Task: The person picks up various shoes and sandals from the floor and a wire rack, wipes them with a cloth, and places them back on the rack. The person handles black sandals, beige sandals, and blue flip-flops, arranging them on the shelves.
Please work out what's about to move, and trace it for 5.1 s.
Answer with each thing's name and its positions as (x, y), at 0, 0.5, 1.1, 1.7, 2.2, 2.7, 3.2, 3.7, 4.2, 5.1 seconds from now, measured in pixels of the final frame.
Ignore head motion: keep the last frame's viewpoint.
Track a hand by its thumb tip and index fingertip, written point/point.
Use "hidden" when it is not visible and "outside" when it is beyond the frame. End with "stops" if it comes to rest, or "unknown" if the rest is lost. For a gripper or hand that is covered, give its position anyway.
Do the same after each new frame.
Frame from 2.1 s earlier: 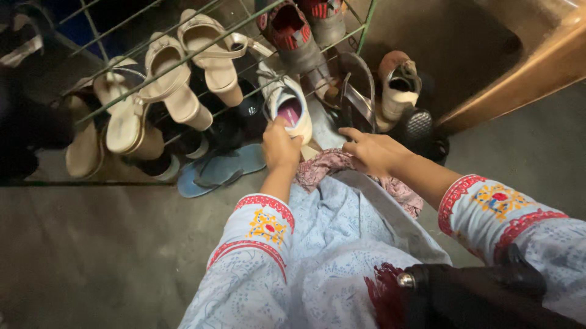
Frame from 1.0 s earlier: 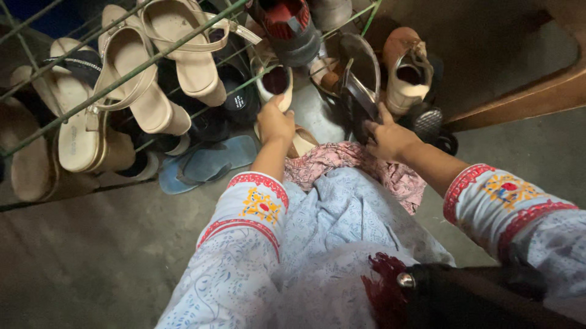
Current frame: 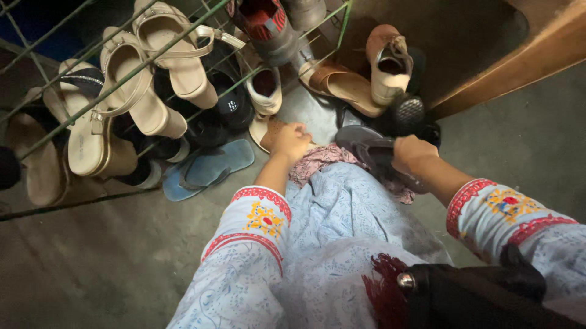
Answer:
white sneaker: (262, 82) (262, 82) (262, 82) (262, 82) (262, 82) (249, 108) (244, 109) (230, 108) stops
white sneaker: (389, 64) (388, 73) (397, 77) (367, 99) (323, 105) (305, 97) (294, 92) stops
dark brown flip-flop: (377, 154) (387, 186) stops
cream sandal with brown straps: (341, 85) (341, 85) (341, 85) (341, 85) (341, 85) (341, 85) (341, 85) (341, 85) (342, 110) (339, 116)
left hand: (310, 136)/(303, 128) (314, 138)/(309, 128) (310, 143)/(306, 134) (314, 140)/(308, 130) (298, 139)/(288, 124) (284, 126)/(262, 102) (293, 117)/(275, 101) (304, 147)/(289, 121) (306, 161)/(303, 154) (304, 158)/(299, 150)
right hand: (397, 158)/(399, 152) (387, 118)/(388, 108) (394, 111)/(401, 93) (368, 135)/(374, 118) (344, 138)/(341, 123) (316, 118)/(314, 104) (305, 113)/(300, 96) (325, 121)/(320, 97) (367, 148)/(371, 105) (366, 141)/(383, 118)

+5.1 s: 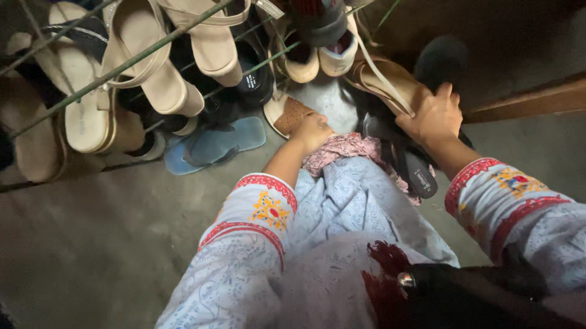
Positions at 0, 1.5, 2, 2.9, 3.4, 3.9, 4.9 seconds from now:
cream sandal with brown straps: (389, 84) (403, 84) outside outside outside outside outside
cream sandal with brown straps: (291, 116) (291, 116) (291, 116) hidden hidden hidden (292, 102)
left hand: (329, 129)/(324, 121) (343, 56)/(314, 54) outside outside outside outside (307, 116)/(301, 102)
right hand: (400, 119)/(422, 98) (439, 104)/(470, 76) (420, 114)/(464, 55) outside outside (382, 51)/(381, 23) (365, 113)/(363, 106)

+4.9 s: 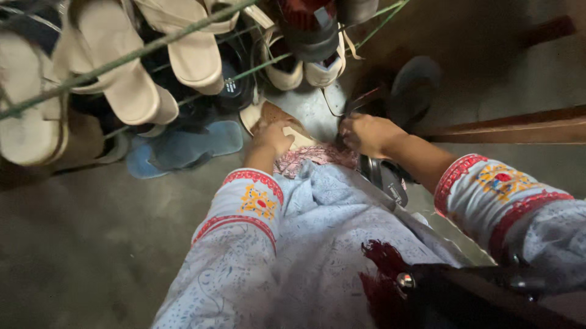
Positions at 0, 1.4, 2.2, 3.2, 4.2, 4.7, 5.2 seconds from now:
cream sandal with brown straps: (277, 124) (297, 138) (330, 121) (359, 152) (371, 57) (320, 7) (331, 2)
left hand: (291, 138)/(286, 123) (296, 135)/(299, 138) (361, 157)/(358, 148) (367, 154)/(324, 125) (349, 67)/(325, 48) (299, 9)/(271, 5) (331, 51)/(294, 0)
right hand: (346, 142)/(345, 134) (342, 159)/(336, 138) (338, 155)/(350, 110) (367, 118)/(364, 111) (396, 57)/(394, 36) (344, 128)/(344, 79) (357, 119)/(343, 91)

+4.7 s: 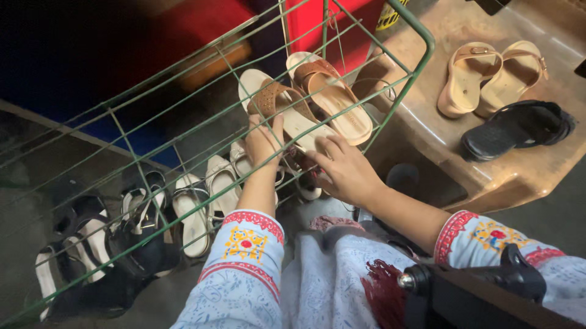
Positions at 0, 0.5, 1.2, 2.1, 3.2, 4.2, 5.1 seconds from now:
cream sandal with brown straps: (288, 115) (294, 111) (311, 99) stops
black slide sandal: (516, 130) (516, 130) (516, 130) (516, 130) (484, 152) (219, 196) (205, 169)
left hand: (280, 117)/(263, 118) (306, 136)/(276, 113) (326, 150)/(320, 147) (390, 138)/(372, 145) (406, 183)/(397, 145) (250, 225)/(206, 226) (238, 193)/(215, 201)
right hand: (321, 182)/(310, 151) (328, 175)/(313, 158) (348, 175)/(349, 168) (400, 197)/(394, 190) (425, 208)/(419, 200) (346, 230)/(334, 222) (355, 224)/(346, 215)

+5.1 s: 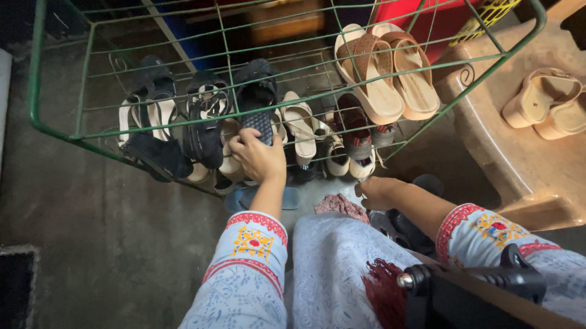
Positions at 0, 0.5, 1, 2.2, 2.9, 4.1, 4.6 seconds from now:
black slide sandal: (414, 233) (414, 233) (414, 233) (414, 233) (414, 233) (405, 215) (405, 204)
left hand: (275, 133)/(254, 132) (270, 134)/(248, 133) (267, 159)/(239, 163) (316, 190)/(309, 189) (367, 192)/(361, 190) (393, 199)/(398, 191) (393, 214)/(394, 195)
right hand: (366, 204)/(359, 195) (367, 205)/(361, 196) (367, 208)/(362, 198) (387, 215)/(384, 209) (426, 227)/(420, 220) (438, 230)/(432, 226) (437, 226)/(432, 222)

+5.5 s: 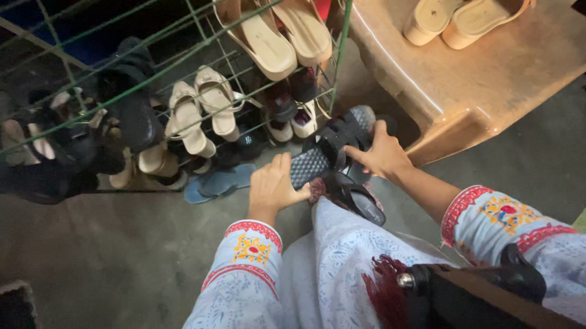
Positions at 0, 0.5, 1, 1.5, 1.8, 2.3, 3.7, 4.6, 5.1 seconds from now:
dark brown flip-flop: (355, 198) (355, 198) (355, 198) (355, 198) (355, 198) (355, 198) (355, 198) (355, 198) (342, 185)
black slide sandal: (330, 148) (319, 135) (246, 120) (207, 111) (179, 88) (188, 76) (182, 81) (182, 81) hidden
left hand: (311, 188)/(287, 160) (302, 197)/(278, 156) (261, 189)/(217, 149) (244, 167)/(194, 150) (221, 124)/(176, 127) (223, 106)/(177, 107) (259, 159)/(249, 159) (308, 180)/(305, 179) (317, 179)/(308, 175)
right hand: (348, 150)/(371, 134) (352, 139)/(363, 103) (278, 125)/(274, 69) (255, 140)/(239, 91) (265, 163)/(246, 145) (295, 157)/(283, 146) (333, 192)/(330, 186) (355, 191)/(350, 191) (347, 174)/(341, 168)

